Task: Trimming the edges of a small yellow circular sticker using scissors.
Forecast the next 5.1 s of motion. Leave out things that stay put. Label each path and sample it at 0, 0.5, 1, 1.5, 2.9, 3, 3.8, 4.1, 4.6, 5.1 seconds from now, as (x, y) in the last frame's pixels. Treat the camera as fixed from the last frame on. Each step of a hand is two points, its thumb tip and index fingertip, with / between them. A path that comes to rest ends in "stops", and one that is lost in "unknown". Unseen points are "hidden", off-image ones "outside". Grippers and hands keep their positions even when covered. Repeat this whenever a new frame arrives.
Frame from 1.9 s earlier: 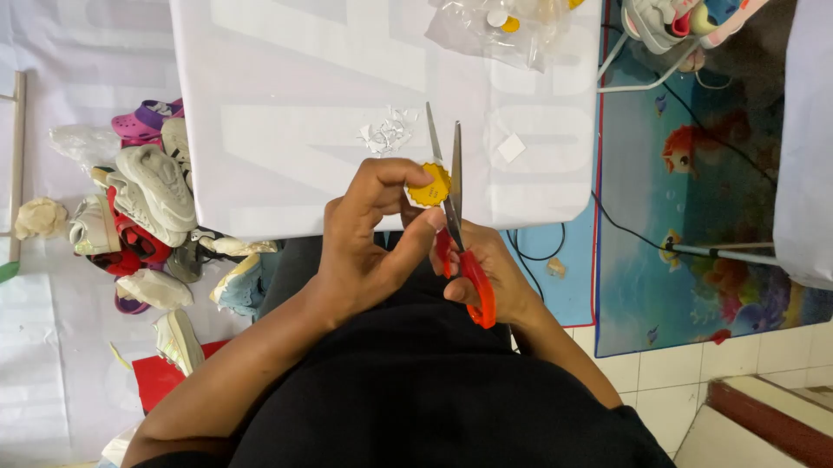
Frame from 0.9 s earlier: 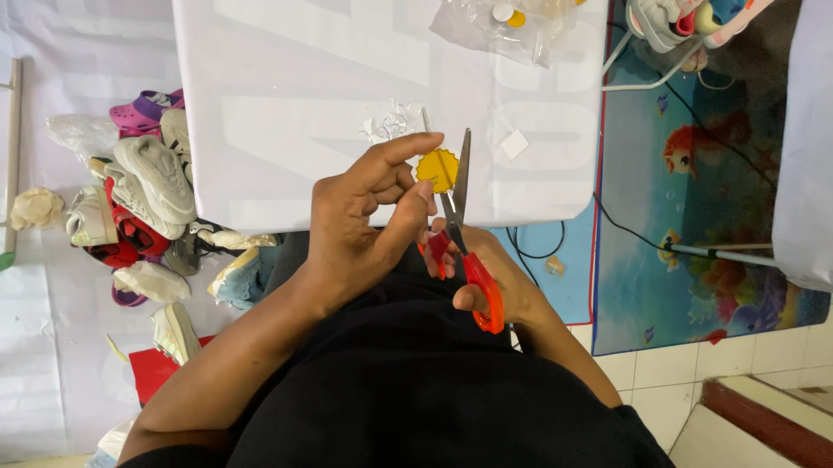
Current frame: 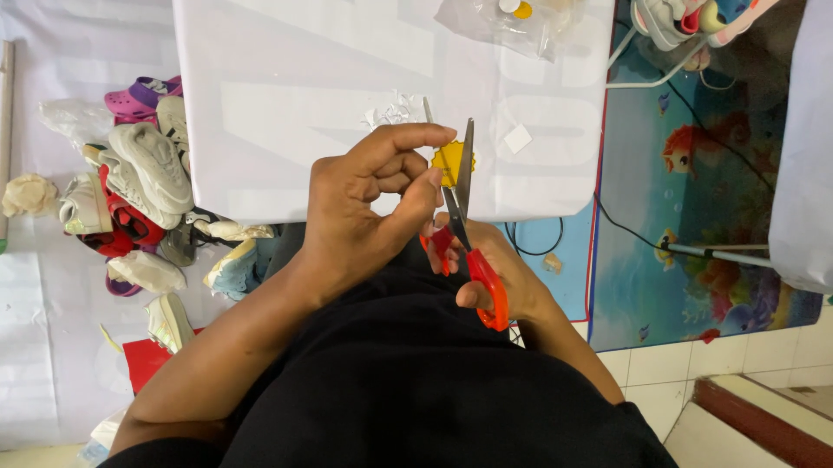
left hand: (433, 175)/(447, 138) (433, 172)/(448, 137) (433, 169)/(449, 138) (431, 167)/(448, 134) (423, 163)/(450, 134) stops

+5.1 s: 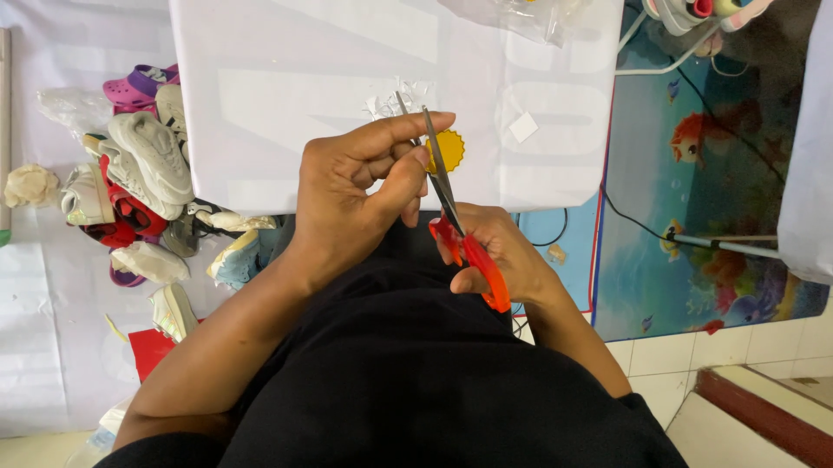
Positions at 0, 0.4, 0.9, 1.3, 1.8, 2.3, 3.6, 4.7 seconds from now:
red-handled scissors: (449, 209) (573, 186) (604, 188) (600, 185) (604, 183) (568, 148) (525, 129) (452, 205)
yellow circular sticker: (444, 151) (427, 141) (453, 182) (445, 181) (445, 184) (439, 191) (393, 152) (389, 224)
left hand: (420, 151)/(448, 120) (406, 162)/(411, 122) (441, 200)/(444, 150) (443, 202)/(442, 161) (446, 205)/(439, 166) (439, 193)/(458, 185) (403, 157)/(413, 153) (396, 227)/(397, 222)
right hand: (455, 282)/(449, 262) (466, 237)/(480, 195) (468, 204)/(503, 174) (465, 200)/(502, 171) (467, 197)/(504, 171) (458, 190)/(484, 158) (457, 142)/(482, 132) (401, 226)/(412, 209)

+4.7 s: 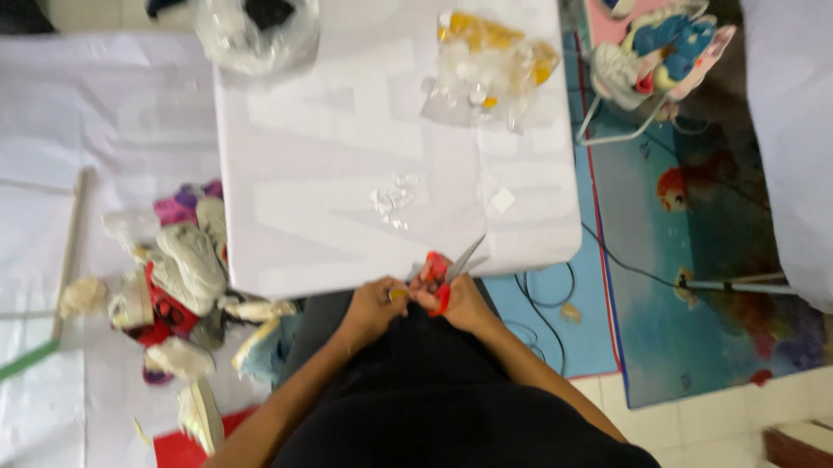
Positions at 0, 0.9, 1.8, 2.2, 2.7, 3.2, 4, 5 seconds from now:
red-handled scissors: (450, 272) (458, 236) (479, 236) (534, 204) (553, 208) (451, 244) (432, 269) (431, 272)
yellow circular sticker: (398, 295) (394, 277) (409, 264) (437, 224) (443, 233) (395, 219) (399, 227) (404, 234)
left hand: (405, 298)/(406, 293) (405, 281)/(393, 268) (417, 264)/(417, 269) (439, 237)/(431, 216) (447, 263)/(437, 214) (397, 227)/(380, 209) (406, 236)/(395, 218) (411, 242)/(402, 226)
right hand: (408, 295)/(416, 278) (402, 271)/(419, 259) (426, 254)/(442, 244) (452, 219)/(473, 207) (459, 225)/(480, 207) (421, 282)/(424, 287) (421, 325)/(418, 322) (419, 325)/(424, 321)

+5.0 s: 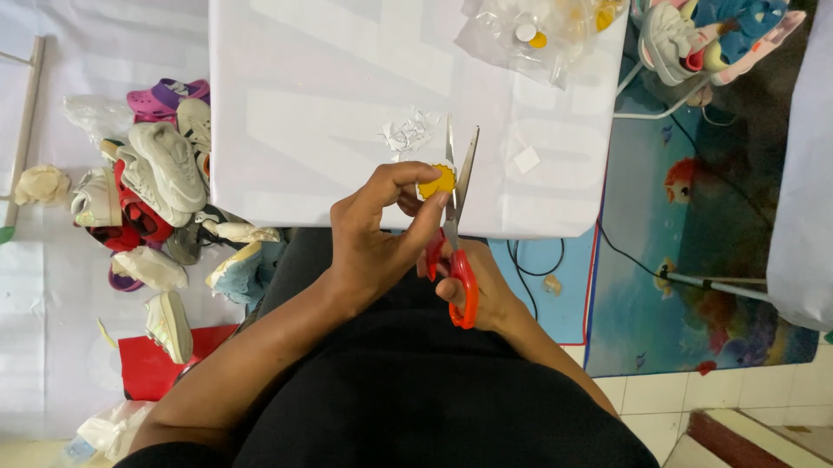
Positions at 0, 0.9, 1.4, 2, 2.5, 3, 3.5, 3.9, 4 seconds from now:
left hand: (442, 192)/(437, 171) (440, 195)/(436, 172) (433, 193)/(435, 150) (435, 196)/(443, 147) (432, 199)/(438, 151) (430, 191)/(431, 155) (439, 203)/(437, 179) (448, 208)/(437, 164) (448, 207)/(436, 166)

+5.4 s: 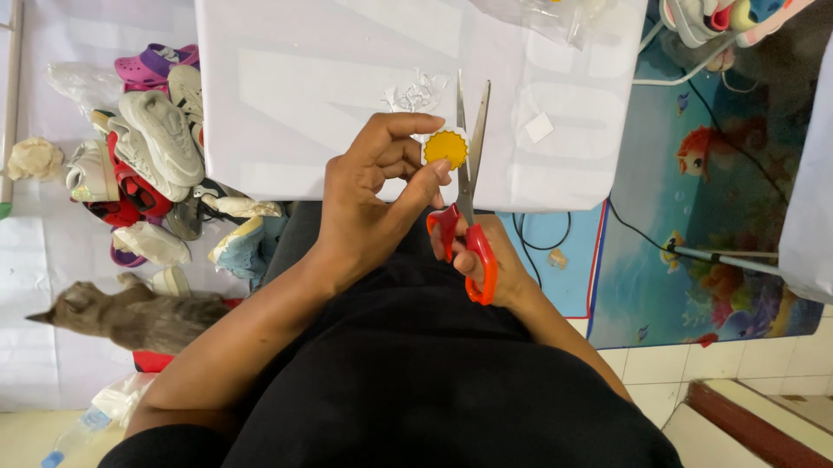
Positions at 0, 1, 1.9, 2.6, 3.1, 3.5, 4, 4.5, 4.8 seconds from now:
right hand: (459, 258)/(442, 261) (447, 260)/(448, 264) (444, 255)/(460, 262) (442, 253)/(452, 265) (450, 250)/(462, 261) (461, 256)/(446, 264) (458, 256)/(447, 265) (462, 260)/(466, 260) (458, 257)/(446, 265)

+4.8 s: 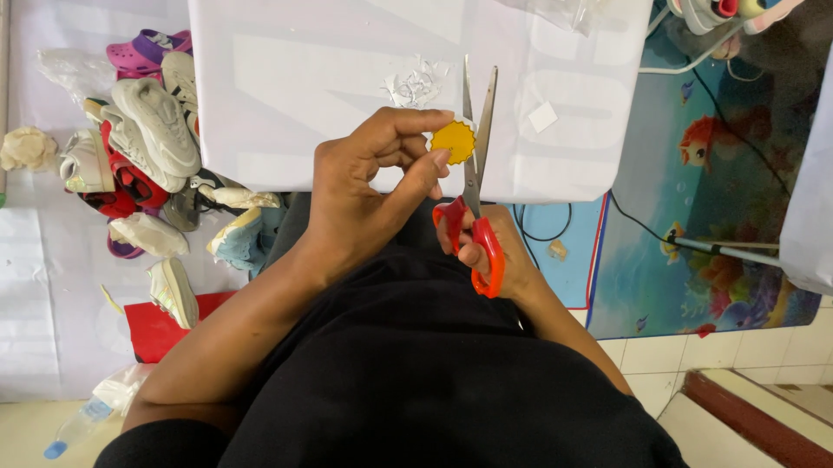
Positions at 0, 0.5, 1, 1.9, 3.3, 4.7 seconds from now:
right hand: (462, 250)/(448, 257) (457, 250)/(457, 255) (453, 250)/(456, 251) (468, 255)/(451, 258) (469, 255)/(475, 252) (456, 274)/(463, 254)

